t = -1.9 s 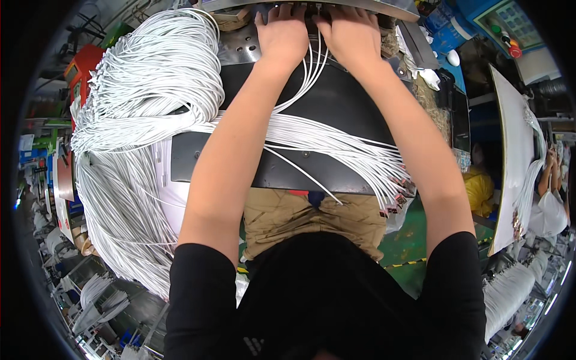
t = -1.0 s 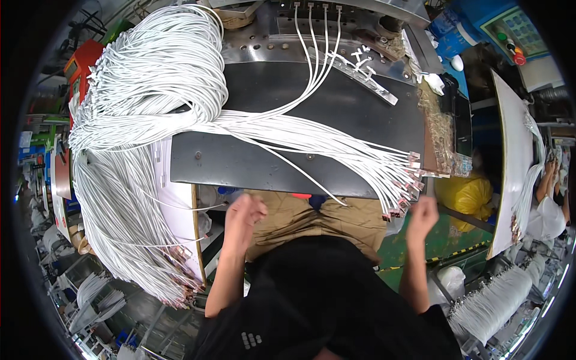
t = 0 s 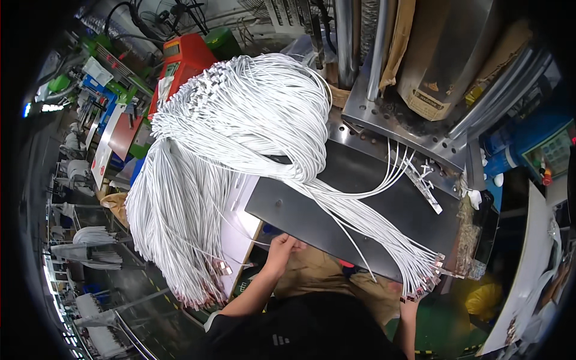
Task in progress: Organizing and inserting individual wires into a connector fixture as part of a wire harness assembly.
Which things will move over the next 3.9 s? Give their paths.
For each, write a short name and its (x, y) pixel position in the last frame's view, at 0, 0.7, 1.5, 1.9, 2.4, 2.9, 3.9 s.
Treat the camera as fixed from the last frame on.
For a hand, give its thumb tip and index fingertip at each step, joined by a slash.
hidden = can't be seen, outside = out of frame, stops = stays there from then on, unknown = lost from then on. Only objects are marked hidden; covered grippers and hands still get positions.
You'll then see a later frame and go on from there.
bundle of white cables with plugs: (369, 223) (379, 226) (393, 231) (408, 230) (399, 220) (400, 226) (421, 254)
white plastic molding runner: (421, 171) (421, 171) (466, 301) hidden hidden hidden hidden
left hand: (295, 233)/(301, 243) (290, 178)/(285, 156) (389, 241)/(405, 217) (403, 238)/(407, 222) (363, 203)/(360, 193) (381, 211)/(376, 202) (398, 254)/(395, 263)
right hand: (401, 285)/(406, 273) (466, 260)/(455, 261) (471, 302)/(470, 297) (438, 272)/(453, 264) (413, 231)/(427, 206) (402, 219)/(404, 206) (412, 237)/(407, 226)

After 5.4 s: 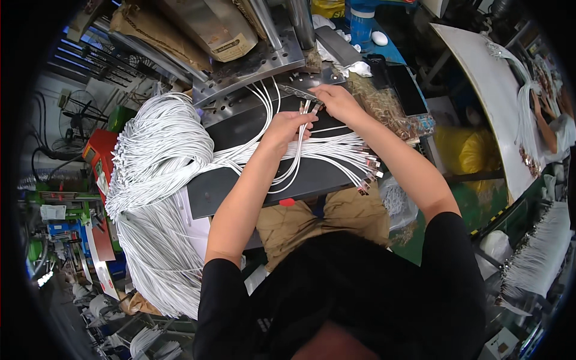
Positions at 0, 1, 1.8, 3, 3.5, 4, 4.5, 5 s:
metal fixture bar: (301, 94) (314, 97) (311, 97) (307, 111) (307, 111) (305, 110) hidden hidden
bunch of four white cables: (270, 103) (270, 103) (270, 103) (255, 90) (101, 180) hidden hidden hidden
bunch of four white cables: (297, 148) (301, 147) (300, 147) (314, 154) (314, 154) (308, 147) (264, 93) (271, 108)
left hand: (312, 115)/(315, 120) (300, 113)/(306, 119) (294, 113)/(298, 121) (272, 86)/(282, 92) (127, 157)/(136, 166) (319, 158)/(316, 152) (276, 84)/(268, 92) (249, 84)/(244, 71)
right hand: (318, 92)/(312, 92) (319, 108)/(318, 101) (320, 109)/(319, 101) (277, 43)/(281, 35) (265, 53)/(270, 49) (336, 114)/(334, 106) (272, 34)/(276, 31) (256, 75)/(259, 62)

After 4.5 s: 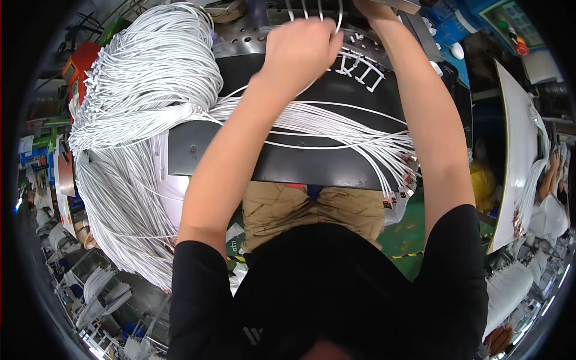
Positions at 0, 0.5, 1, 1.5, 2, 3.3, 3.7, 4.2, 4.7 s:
bundle of white cables with plugs: (333, 124) (333, 124) (333, 124) (333, 124) (333, 124) (329, 121) (318, 106) (328, 90) (349, 101)
bunch of four white cables: (315, 40) (311, 61) (317, 52) stops
white plastic molding runner: (358, 69) (358, 69) (358, 69) (358, 69) (358, 69) (412, 103) hidden hidden hidden
left hand: (339, 38)/(323, 43) (294, 22)/(293, 5) (302, 10)/outside (254, 192)/(264, 206) (240, 176)/(248, 179) (288, 139)/(311, 99) (247, 103)/(247, 91) (295, 106)/(287, 93) (329, 114)/(318, 109)
right hand: outside (314, 14)/(321, 2) (333, 18)/(334, 7) (458, 176)/(447, 182) (386, 195)/(385, 197) (427, 116)/(426, 115) (392, 203)/(398, 197) (408, 104)/(401, 77) (401, 98)/(393, 78)

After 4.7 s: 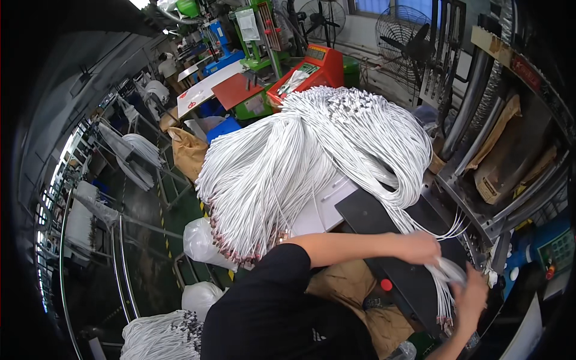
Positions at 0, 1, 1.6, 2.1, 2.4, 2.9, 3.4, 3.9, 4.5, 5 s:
metal fixture bar: (467, 249) (467, 249) (467, 249) (465, 254) (459, 254) (463, 253) (457, 256) (456, 263) (459, 263) (455, 268)
bundle of white cables with plugs: (441, 267) (416, 282) stops
bunch of four white cables: hidden (403, 296) (436, 266) (433, 272) (434, 278) (437, 276) (435, 279) (432, 279) (433, 278) (428, 287)
left hand: (433, 264)/(430, 258) (429, 298)/(419, 307) (456, 246)/(456, 252) (451, 262)/(447, 269) (452, 272)/(445, 278) (449, 267)/(443, 270) (450, 269)/(444, 271) (447, 270)/(439, 272) (443, 258)/(436, 261) (439, 255)/(432, 251)
right hand: (469, 280)/(473, 268) (433, 296)/(438, 283) (443, 281)/(444, 278) (458, 267)/(458, 260) (460, 268)/(459, 261) (458, 269)/(459, 262) (452, 270)/(456, 264) (449, 276)/(454, 270) (451, 275)/(455, 270) (456, 272)/(461, 268)

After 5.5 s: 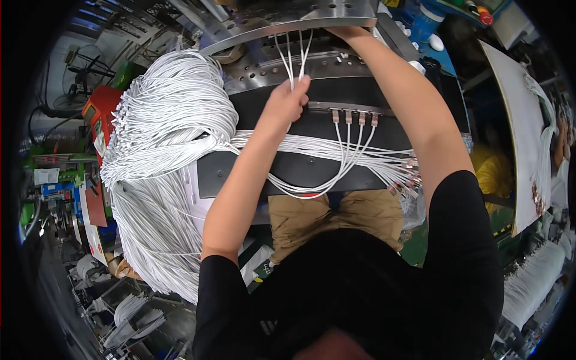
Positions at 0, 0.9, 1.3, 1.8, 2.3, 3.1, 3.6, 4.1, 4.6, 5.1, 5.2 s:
metal fixture bar: (349, 108) (347, 104) (296, 33) hidden hidden hidden hidden hidden hidden hidden hidden
bunch of four white cables: (353, 153) (346, 144) (310, 79) (303, 82) stops
white plastic molding runner: hidden (343, 91) (343, 91) (343, 91) (343, 91) (343, 91) (343, 91) (343, 91) (343, 91) (447, 181) hidden
left hand: (306, 77)/(312, 85) (359, 158)/(358, 148) (332, 101)/(320, 105) (305, 47)/(300, 53) (292, 46)/(282, 26) (278, 198)/(289, 218) (253, 199)/(260, 201) (241, 199)/(247, 199) (337, 206)/(342, 198) (252, 133)/(256, 126) (260, 125)/(260, 120)
right hand: (310, 10)/(314, 5) (383, 114)/(378, 102) (330, 25)/(330, 21) (317, 15)/(318, 15) (302, 51)/(307, 28) (477, 139)/(465, 135) (386, 198)/(383, 195) (376, 199)/(373, 201) (347, 142)/(343, 134) (445, 186)/(435, 192) (412, 209)/(410, 211)

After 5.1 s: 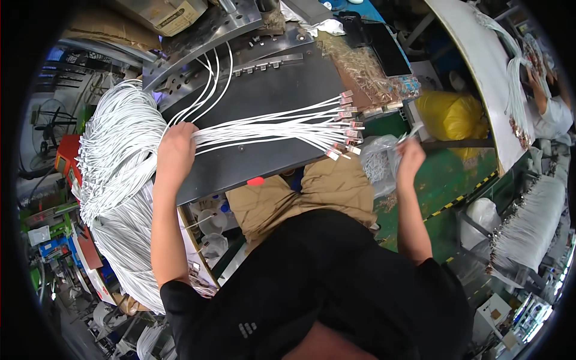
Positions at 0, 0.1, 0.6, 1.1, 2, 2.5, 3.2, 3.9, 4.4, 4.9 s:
metal fixture bar: (265, 62) (265, 62) (265, 62) (265, 62) (257, 66) (270, 70) (267, 72) (277, 77) (279, 81) (277, 88)
bundle of white cables with plugs: (275, 128) (278, 126) (271, 107) (269, 115) (286, 136) stops
bunch of four white cables: hidden hidden hidden hidden (257, 127) (265, 132) (263, 134) (272, 129) (274, 132) (283, 135)
left hand: (190, 139)/(192, 131) (193, 130)/(193, 125) (263, 107)/(257, 110) (245, 137)/(248, 147) (257, 86)/(263, 84) (282, 101)/(279, 101) (275, 94)/(282, 100) (270, 86)/(278, 94) (273, 102)/(268, 115) (255, 91)/(252, 101)
right hand: (409, 140)/(400, 149) (384, 173)/(384, 175) (292, 118)/(281, 88) (316, 72)/(310, 65) (282, 67)/(273, 51) (288, 71)/(281, 71) (287, 83)/(282, 75) (288, 91)/(288, 81) (292, 97)/(291, 86) (294, 79)/(293, 68)

